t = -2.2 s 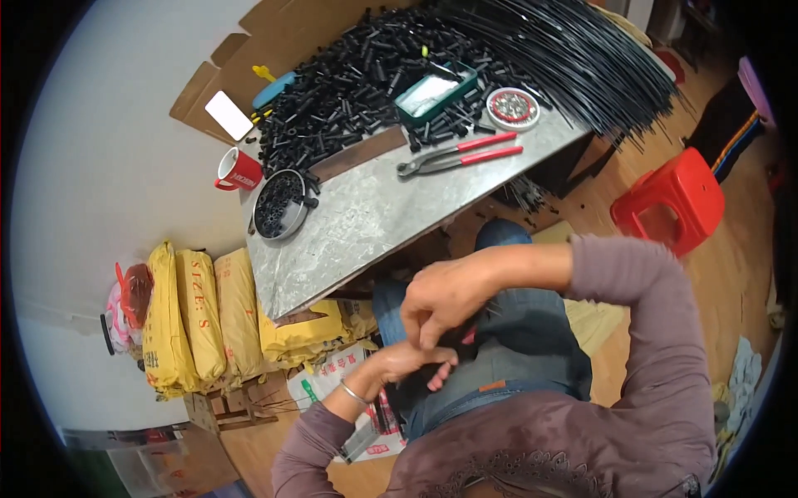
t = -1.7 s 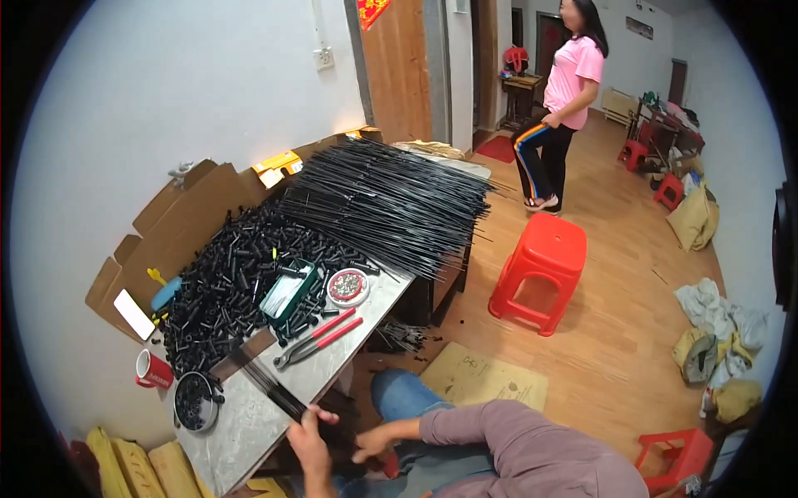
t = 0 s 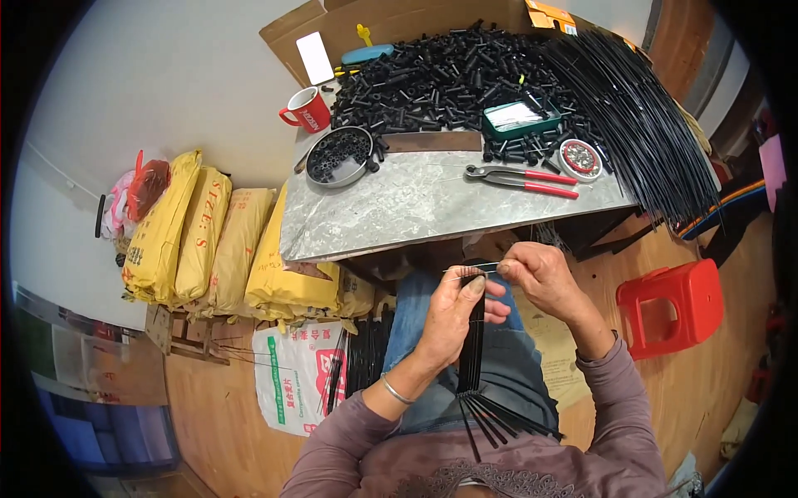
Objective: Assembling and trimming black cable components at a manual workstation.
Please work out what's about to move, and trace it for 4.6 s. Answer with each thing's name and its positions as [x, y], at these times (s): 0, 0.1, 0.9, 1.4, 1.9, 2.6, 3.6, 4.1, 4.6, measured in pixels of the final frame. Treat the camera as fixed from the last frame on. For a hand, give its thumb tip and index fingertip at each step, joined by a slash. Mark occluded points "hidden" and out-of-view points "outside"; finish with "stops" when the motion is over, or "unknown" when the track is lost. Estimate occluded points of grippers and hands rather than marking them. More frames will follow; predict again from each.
bundle of black rods with wire: [471, 361] [472, 357] [478, 323] [481, 301] [447, 255] [442, 330] [464, 351] stops
black plastic sleeve: hidden hidden hidden hidden hidden [421, 283] [414, 245] stops
left hand: [476, 275]/[480, 274] [484, 275]/[488, 270] [452, 198]/[452, 186] [394, 77]/[394, 73] [397, 107]/[398, 97] [441, 304]/[446, 298] [439, 235]/[447, 231] [441, 245]/[448, 237] [443, 246]/[447, 238]
right hand: [503, 262]/[510, 267] [503, 260]/[511, 266] [474, 289]/[458, 286] [476, 270]/[461, 271] [457, 269]/[445, 268] [453, 292]/[446, 294] [453, 290]/[442, 291] [460, 287]/[450, 289] [459, 286]/[450, 288]

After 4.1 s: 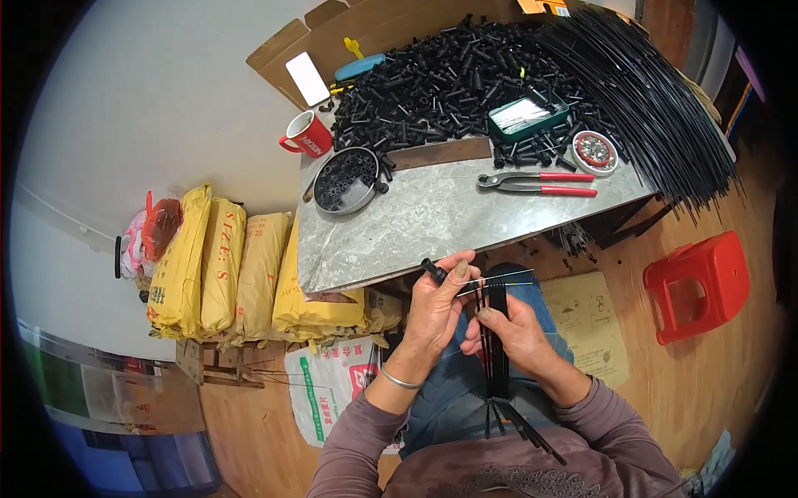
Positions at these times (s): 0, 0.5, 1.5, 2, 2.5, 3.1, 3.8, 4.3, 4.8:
black plastic sleeve: [435, 270] [436, 271] [425, 294] [425, 294] [417, 304] [425, 300] [421, 309] [451, 245] [468, 251]
left hand: [462, 266]/[469, 255] [464, 267]/[468, 256] [465, 294]/[461, 282] [459, 293]/[462, 281] [450, 298]/[451, 283] [450, 304]/[457, 288] [456, 300]/[460, 289] [439, 228]/[468, 251] [476, 252]/[481, 249]
right hand: [485, 307]/[475, 309] [484, 306]/[475, 307] [475, 309]/[470, 301] [469, 313]/[458, 313] [461, 320]/[459, 322] [465, 323]/[467, 334] [466, 315]/[463, 301] [474, 308]/[475, 287] [478, 307]/[479, 297]

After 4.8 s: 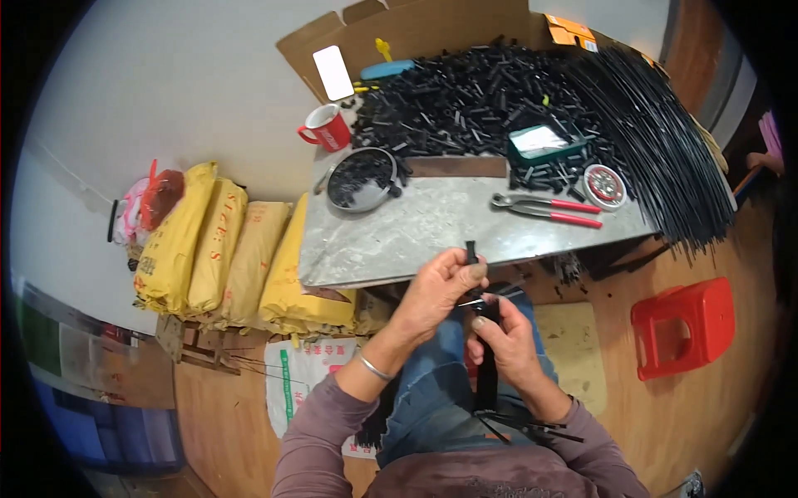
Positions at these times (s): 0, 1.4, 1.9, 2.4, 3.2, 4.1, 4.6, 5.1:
bundle of black rods with wire: [486, 380] [481, 385] [487, 377] [485, 376] [471, 361] [490, 348] [483, 338] [487, 339]
black plastic sleeve: [473, 264] [463, 275] [458, 273] [455, 282] [453, 280] [514, 249] [502, 248] [507, 253]
left hand: [481, 266]/[485, 265] [461, 271]/[477, 268] [468, 312]/[468, 291] [468, 321]/[467, 295] [460, 314]/[464, 292] [499, 313]/[494, 290] [496, 279]/[495, 262] [503, 286]/[498, 271]
right hand: [475, 320]/[476, 311] [470, 317]/[469, 308] [469, 319]/[462, 307] [470, 336]/[471, 337] [462, 323]/[450, 309] [502, 288]/[498, 287] [492, 290]/[496, 273] [496, 302]/[509, 293]

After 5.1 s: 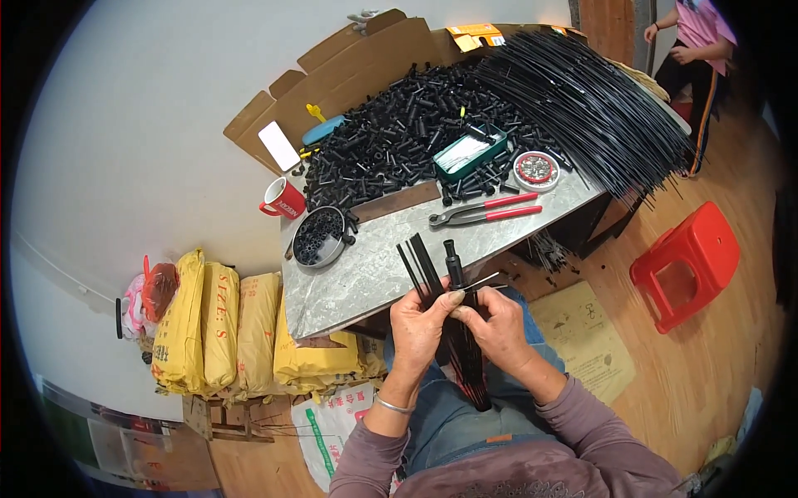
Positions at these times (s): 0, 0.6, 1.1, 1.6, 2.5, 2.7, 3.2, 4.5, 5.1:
bundle of black rods with wire: [459, 345] [460, 347] [450, 350] [441, 349] [436, 349] [431, 349] [437, 348] stops
black plastic sleeve: [454, 264] [452, 272] [434, 276] [421, 278] [418, 277] [420, 285] [427, 285] [422, 274] [423, 275]
left hand: [457, 294]/[450, 282] [454, 301]/[446, 288] [447, 302]/[440, 292] [429, 304]/[424, 287] [427, 302]/[430, 297] [429, 304]/[436, 296] [429, 308]/[442, 298] [423, 293]/[439, 290] [424, 296]/[440, 292]
right hand: [458, 309]/[469, 298] [455, 312]/[465, 318] [441, 318]/[457, 321] [432, 322]/[450, 327] [426, 316]/[448, 326] [427, 323]/[451, 332] [435, 323]/[437, 301] [440, 313]/[449, 320] [438, 310]/[448, 325]

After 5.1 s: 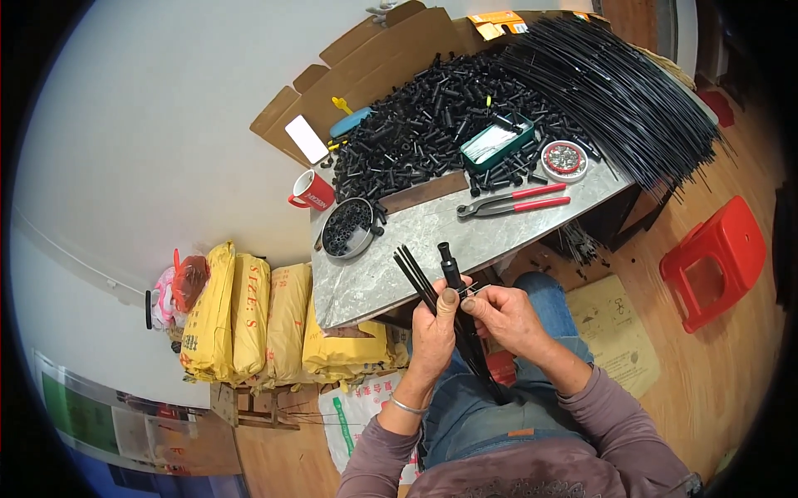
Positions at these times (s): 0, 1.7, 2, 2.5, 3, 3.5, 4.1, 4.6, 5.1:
bundle of black rods with wire: [464, 339] [469, 346] [460, 344] [445, 342] [450, 346] [455, 347] stops
black plastic sleeve: [450, 266] [439, 272] [435, 276] [423, 270] [427, 271] [434, 272] [430, 291] [447, 298] [449, 288]
red-handled pincers: [512, 203] [512, 203] [515, 204] [522, 217] [514, 289] [521, 326] [517, 343] [533, 354] [534, 348]
left hand: [451, 288]/[467, 283] [448, 286]/[465, 290] [439, 297]/[458, 301] [426, 291]/[450, 292] [432, 293]/[453, 293] [437, 295]/[460, 297] [432, 314]/[458, 312] [443, 324]/[469, 318] [446, 316]/[470, 313]
right hand: [464, 302]/[475, 317] [477, 298]/[475, 305] [526, 210]/[534, 202] [524, 243]/[532, 233] [536, 292]/[526, 282] [534, 362]/[528, 354] [537, 347]/[540, 357] [547, 367]/[543, 372] [537, 365]/[526, 374]

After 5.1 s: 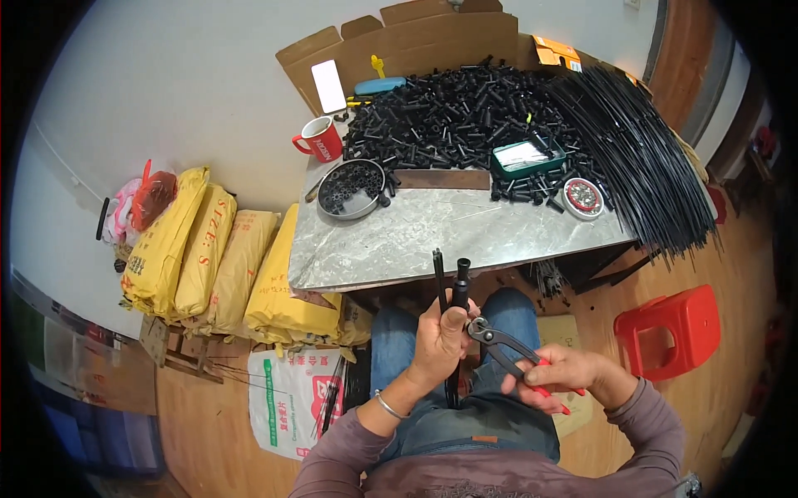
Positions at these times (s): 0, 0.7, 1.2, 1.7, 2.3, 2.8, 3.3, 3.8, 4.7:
bundle of black rods with wire: [451, 349] [449, 344] [450, 342] [447, 341] [455, 338] [450, 337] [436, 336] [436, 344] [457, 349]
black plastic sleeve: [461, 283] [457, 276] [457, 273] [444, 269] [451, 262] [441, 273] [432, 286] [424, 288] [450, 294]
red-handled pincers: [524, 361] [508, 363] [526, 325] [530, 296] [524, 322] [519, 358] [531, 371] [528, 364] [547, 371]
left hand: [458, 310]/[470, 313] [451, 302]/[468, 310] [454, 294]/[471, 306] [451, 289]/[459, 299] [467, 279]/[461, 294] [459, 287]/[455, 298] [467, 309]/[459, 305] [459, 312]/[448, 306] [448, 297]/[467, 320]
right hand: [522, 378]/[505, 386] [500, 377]/[507, 397] [540, 340]/[547, 325] [548, 309]/[543, 289] [522, 341]/[529, 318] [505, 373]/[497, 360] [518, 383]/[507, 381] [506, 391]/[504, 376] [533, 396]/[530, 390]

